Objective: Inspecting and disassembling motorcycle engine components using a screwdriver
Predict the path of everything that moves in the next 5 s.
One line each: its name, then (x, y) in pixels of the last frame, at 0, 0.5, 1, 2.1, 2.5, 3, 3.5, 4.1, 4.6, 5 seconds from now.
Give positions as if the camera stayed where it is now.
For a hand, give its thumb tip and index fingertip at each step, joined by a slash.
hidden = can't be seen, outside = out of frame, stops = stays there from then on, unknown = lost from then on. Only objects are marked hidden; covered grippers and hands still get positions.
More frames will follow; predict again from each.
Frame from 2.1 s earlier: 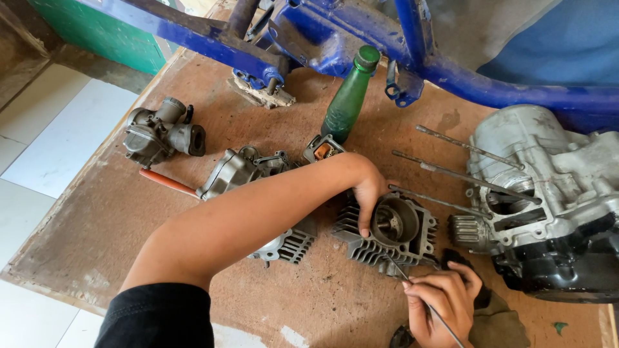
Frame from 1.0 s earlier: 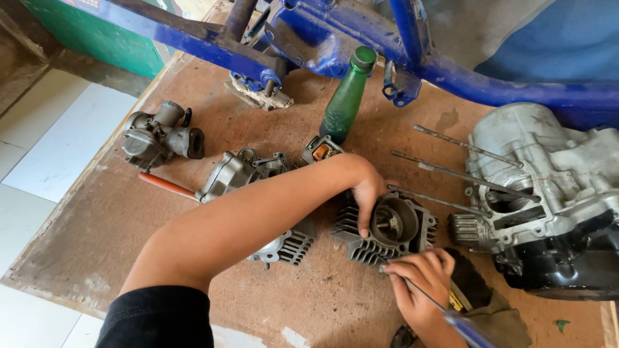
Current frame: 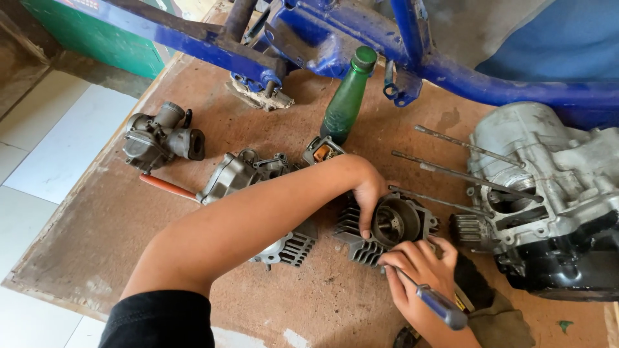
screwdriver with blue and gray handle: (417, 286) (427, 318) (421, 295) (494, 326) (485, 333) (452, 329) (409, 296) (374, 330) (421, 302) (397, 308)
right hand: (387, 264)/(382, 263) (391, 271)/(387, 268) (387, 268)/(382, 265) (402, 271)/(406, 271) (403, 275)/(404, 273) (393, 271)/(389, 269) (380, 266)/(376, 262) (382, 278)/(365, 267) (380, 266)/(376, 259) (375, 269)/(369, 264)

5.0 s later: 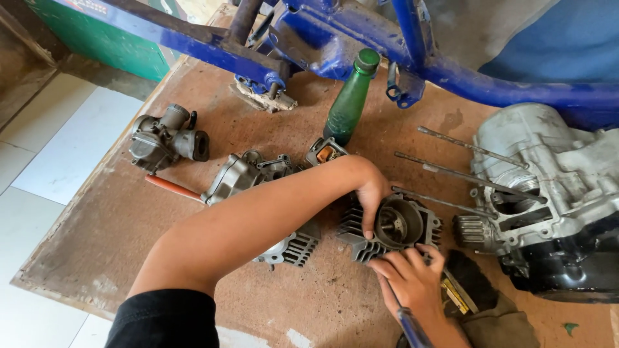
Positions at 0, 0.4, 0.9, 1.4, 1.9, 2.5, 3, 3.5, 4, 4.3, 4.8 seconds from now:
screwdriver with blue and gray handle: (400, 307) (386, 317) (421, 301) (414, 323) (525, 288) (492, 325) (422, 324) (390, 337) (396, 334) (402, 335) (388, 337)
right hand: (378, 269)/(372, 263) (376, 275)/(367, 264) (379, 269)/(377, 264) (378, 271)/(375, 267) (407, 272)/(412, 264) (399, 265)/(400, 257) (381, 264)/(376, 258) (373, 268)/(364, 260) (372, 269)/(366, 262) (377, 275)/(371, 270) (370, 270)/(362, 266)

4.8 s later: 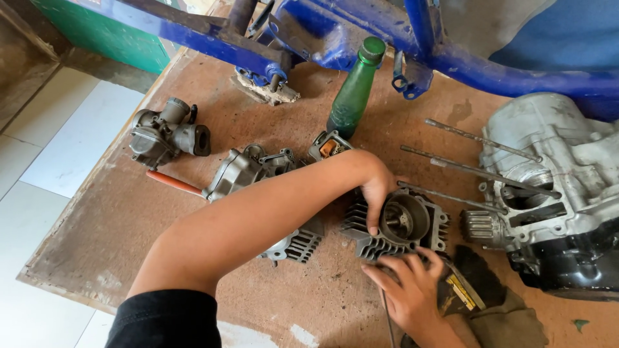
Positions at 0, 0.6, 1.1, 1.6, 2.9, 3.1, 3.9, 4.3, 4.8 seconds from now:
screwdriver with blue and gray handle: (392, 335) (407, 333) (407, 316) (419, 320) (400, 309) (411, 313) (405, 300) (532, 257) (507, 238)
left hand: (365, 235)/(402, 205) (364, 233)/(401, 205) (365, 235)/(400, 203) (363, 234)/(400, 206) (366, 234)/(400, 202) (366, 233)/(401, 198) (367, 234)/(400, 204) (367, 219)/(406, 179) (367, 216)/(403, 180)
right hand: (373, 267)/(365, 263) (379, 269)/(372, 260) (378, 267)/(371, 255) (379, 263)/(373, 258) (370, 260)/(366, 261) (374, 262)/(370, 259) (374, 261)/(367, 255) (408, 251)/(418, 243) (399, 231)/(406, 224)

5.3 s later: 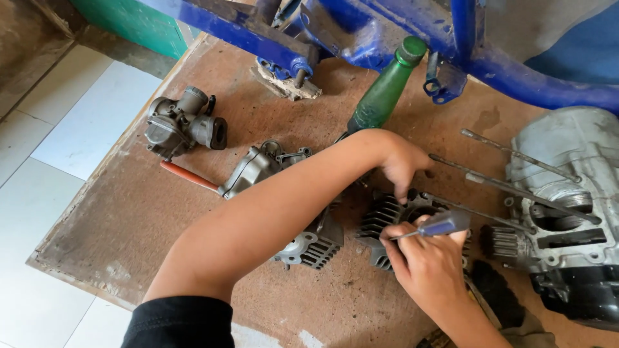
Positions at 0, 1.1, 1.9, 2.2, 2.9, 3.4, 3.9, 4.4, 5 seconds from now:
screwdriver with blue and gray handle: (420, 232) (402, 201) (422, 224) (421, 224) (516, 250) (507, 204) (452, 196) (469, 186) (417, 194)
left hand: (396, 204)/(425, 175) (400, 201)/(407, 190) (399, 209)/(415, 182) (399, 207)/(415, 182) (399, 205)/(416, 179) (399, 207)/(414, 183) (396, 207)/(415, 184) (397, 209)/(414, 187) (397, 202)/(416, 202)
right hand: (388, 239)/(388, 236) (388, 228)/(390, 226) (399, 229)/(397, 223) (398, 230)/(399, 222) (446, 239)/(472, 240) (451, 216)/(466, 200) (419, 210)/(422, 201) (426, 205)/(441, 192) (397, 208)/(401, 199)

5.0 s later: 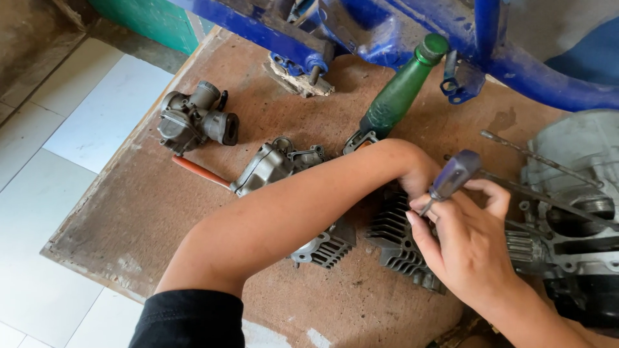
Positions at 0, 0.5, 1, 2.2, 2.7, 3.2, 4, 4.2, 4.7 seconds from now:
screwdriver with blue and gray handle: (433, 199) (437, 216) (444, 219) (454, 231) (555, 243) (517, 234) (459, 219) (437, 215) (452, 213)
left hand: (409, 205)/(428, 206) (406, 211)/(428, 193) (407, 213)/(424, 193) (409, 216)/(428, 195) (409, 215)/(427, 195) (408, 215)/(428, 196) (404, 216)/(423, 195) (403, 211)/(425, 200) (424, 201)/(456, 195)
right hand: (411, 212)/(417, 204) (413, 222)/(420, 213) (418, 221)/(425, 213) (419, 232)/(431, 230) (476, 233)/(503, 233) (457, 230)/(479, 226) (426, 219)/(435, 214) (414, 216)/(422, 209) (419, 221)/(430, 207)

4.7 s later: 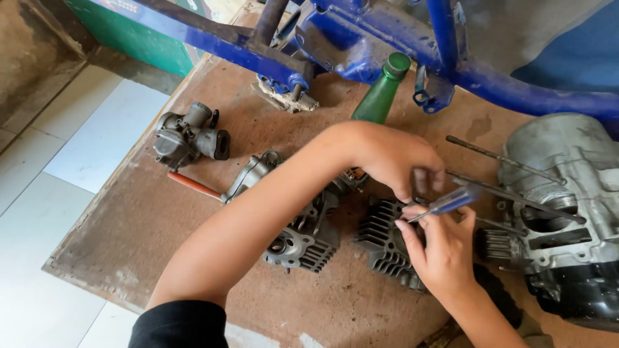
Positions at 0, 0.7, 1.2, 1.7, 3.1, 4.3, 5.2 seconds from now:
screwdriver with blue and gray handle: (429, 212) (385, 159) (370, 144) (343, 175) (348, 176) (394, 186) (392, 177)
left hand: (402, 201)/(431, 194) (389, 141)/(390, 103) (359, 117)/(362, 80) (310, 156)/(309, 134) (312, 157)/(316, 131) (352, 182)/(363, 178) (364, 184)/(379, 157)
right hand: (400, 221)/(408, 207) (386, 217)/(384, 210) (378, 210)/(380, 205) (371, 217)/(372, 210) (371, 213)/(376, 212) (372, 222)/(372, 220) (390, 215)/(393, 210)

